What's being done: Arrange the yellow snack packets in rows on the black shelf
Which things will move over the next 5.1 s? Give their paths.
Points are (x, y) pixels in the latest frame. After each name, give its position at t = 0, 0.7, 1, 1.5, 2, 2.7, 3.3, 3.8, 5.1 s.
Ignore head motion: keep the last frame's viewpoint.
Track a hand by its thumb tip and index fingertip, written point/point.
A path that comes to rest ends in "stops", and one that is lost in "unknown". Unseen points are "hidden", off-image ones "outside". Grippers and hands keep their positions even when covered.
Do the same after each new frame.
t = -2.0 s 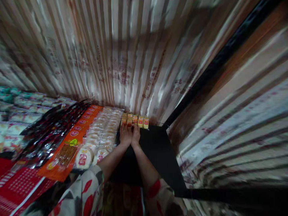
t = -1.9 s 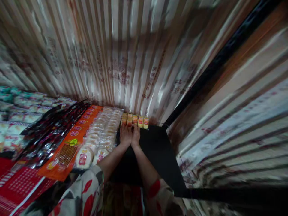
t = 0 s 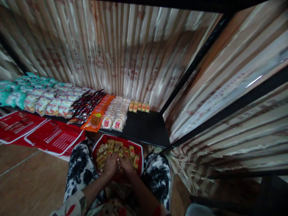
yellow snack packet: hidden (129, 155) (130, 145) (138, 131) (142, 114) (141, 108) stops
left hand: (115, 162)/(119, 154) (123, 159)/(128, 148) (127, 149)/(128, 137) (137, 130)/(139, 121) (141, 117)/(141, 114) (142, 112)/(142, 111) (143, 113)/(143, 113) (141, 132)/(143, 131) (114, 146)/(113, 143)

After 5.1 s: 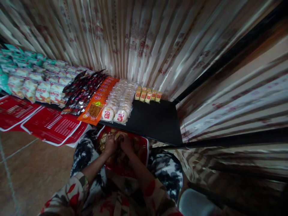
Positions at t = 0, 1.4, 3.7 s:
yellow snack packet: (117, 136) (145, 128) (137, 99)
left hand: (116, 139)/(115, 135) (145, 132)/(144, 128) (142, 106)/(141, 102)
right hand: (123, 140)/(119, 134) (150, 131)/(152, 126) unknown

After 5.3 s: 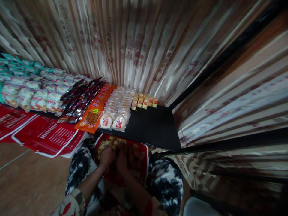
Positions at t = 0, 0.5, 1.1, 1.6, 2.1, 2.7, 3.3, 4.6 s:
yellow snack packet: hidden (121, 148) (135, 139) (144, 120) (142, 109) (141, 105) stops
left hand: (113, 149)/(112, 144) (119, 151)/(117, 142) (134, 143)/(130, 140) (138, 129)/(140, 125) (141, 115)/(142, 111) (141, 111)/(142, 109) (141, 111)/(142, 109) (123, 159)/(124, 155)
right hand: (117, 153)/(116, 148) (125, 148)/(125, 142) (135, 143)/(138, 139) (144, 123)/(147, 118) (144, 111)/(145, 109) (143, 109)/(143, 107) (143, 111)/(142, 108) (130, 153)/(128, 147)

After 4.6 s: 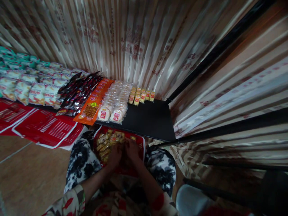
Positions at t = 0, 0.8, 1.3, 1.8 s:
yellow snack packet: hidden (124, 140) (132, 137) (135, 134)
left hand: (120, 150)/(122, 146) (122, 143)/(123, 137) (127, 138)/(125, 132) (133, 130)/(139, 124)
right hand: (128, 144)/(125, 139) (130, 139)/(128, 137) (138, 137)/(136, 135) (142, 139)/(143, 131)

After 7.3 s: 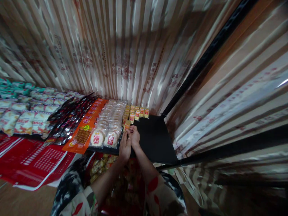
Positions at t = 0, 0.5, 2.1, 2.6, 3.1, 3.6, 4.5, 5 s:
yellow snack packet: hidden hidden (127, 168) (129, 171) (135, 162) (137, 136) (132, 122) (132, 120)
right hand: (128, 131)/(130, 129) (127, 129)/(127, 127) (131, 175)/(131, 165) (136, 172)/(138, 161) (136, 165)/(140, 154) (139, 139)/(142, 133) (133, 123)/(134, 119) (132, 123)/(133, 119)

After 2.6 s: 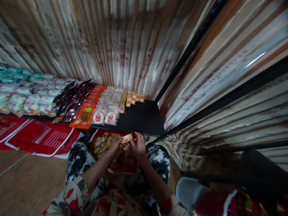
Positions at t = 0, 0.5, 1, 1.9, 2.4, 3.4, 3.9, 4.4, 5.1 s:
yellow snack packet: (127, 139) (131, 132) (134, 114) (129, 104) (129, 102) (128, 105) stops
yellow snack packet: hidden hidden hidden hidden hidden hidden hidden (123, 143) (132, 133)
left hand: (124, 139)/(124, 139) (128, 134)/(128, 132) (130, 123)/(131, 116) (129, 116)/(130, 108) (130, 115)/(129, 106) (126, 137)/(130, 137) (119, 150)/(123, 146) (118, 147)/(122, 145) (129, 133)/(128, 134)
right hand: (132, 140)/(134, 132) (133, 134)/(135, 128) (135, 117)/(138, 113) (130, 105)/(131, 102) (129, 105)/(130, 102) (132, 127)/(130, 125) (127, 146)/(124, 143) (128, 147)/(125, 143) (137, 135)/(139, 125)

